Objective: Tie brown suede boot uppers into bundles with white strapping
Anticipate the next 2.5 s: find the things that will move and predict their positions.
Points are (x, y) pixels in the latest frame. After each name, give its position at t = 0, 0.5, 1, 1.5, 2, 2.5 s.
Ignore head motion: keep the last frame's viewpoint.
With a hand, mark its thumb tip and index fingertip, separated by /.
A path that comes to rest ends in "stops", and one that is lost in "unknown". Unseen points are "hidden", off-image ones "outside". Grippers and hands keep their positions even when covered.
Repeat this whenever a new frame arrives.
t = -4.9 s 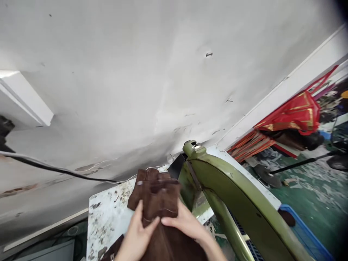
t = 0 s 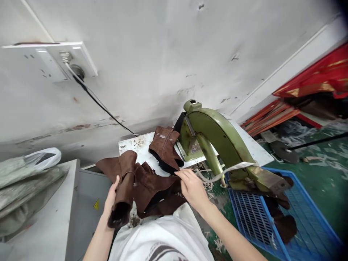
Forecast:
brown suede boot upper: hidden (96, 217) (97, 228) (95, 228) (102, 231) (121, 194)
stack of brown suede boot uppers: (155, 191) (151, 195) (152, 194) (150, 193) (149, 187) (150, 195)
right hand: (181, 178)/(171, 172) (144, 194)/(144, 181) (147, 196)/(149, 185) (145, 191)/(141, 181) (145, 190)/(145, 185) (140, 197)/(139, 189)

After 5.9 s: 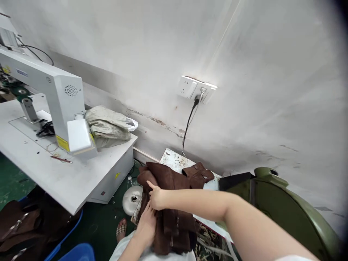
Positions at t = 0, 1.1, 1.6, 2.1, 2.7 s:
stack of brown suede boot uppers: (170, 207) (173, 210) (181, 211) (163, 212) hidden
right hand: (157, 191)/(153, 196) (189, 207)/(183, 205) (199, 207)/(195, 207) unknown

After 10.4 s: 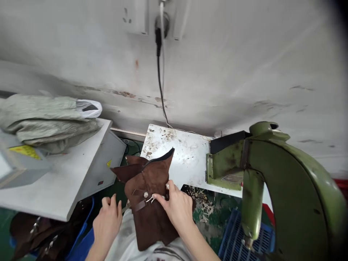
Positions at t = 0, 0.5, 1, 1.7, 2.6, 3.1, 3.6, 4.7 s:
stack of brown suede boot uppers: (150, 199) (147, 202) (149, 203) (153, 201) (157, 205) (156, 206) (156, 204) (155, 202)
white strapping strip: (124, 208) (115, 212) (157, 192) (159, 216) (155, 203) (161, 199) (159, 198) (161, 195)
left hand: (120, 201)/(117, 201) (108, 212)/(102, 231) (158, 185)/(159, 195) (170, 198)/(175, 199) (160, 188)/(165, 200) (158, 185)/(159, 192) (162, 192)/(156, 197) (151, 194)/(150, 189)
right hand: (158, 194)/(167, 188) (146, 209)/(138, 188) (152, 207)/(151, 195) (168, 220)/(166, 227) (163, 196)/(161, 196) (170, 197)/(171, 193) (167, 197)/(158, 197) (169, 183)/(167, 189)

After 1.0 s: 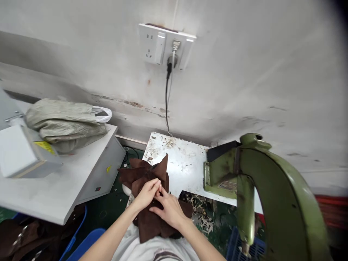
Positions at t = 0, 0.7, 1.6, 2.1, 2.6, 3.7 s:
stack of brown suede boot uppers: (152, 199) (157, 195) (160, 200) stops
white strapping strip: (159, 190) (162, 209) (159, 198) (164, 195) (161, 195) (163, 192)
left hand: (161, 182)/(161, 192) (172, 194)/(176, 197) (163, 184)/(166, 197) (162, 182)/(162, 190) (165, 189)/(159, 194) (154, 191)/(153, 187)
right hand: (154, 204)/(153, 194) (171, 209)/(169, 217) (165, 192)/(164, 192) (172, 193)/(172, 191) (169, 194)/(160, 193) (171, 182)/(169, 188)

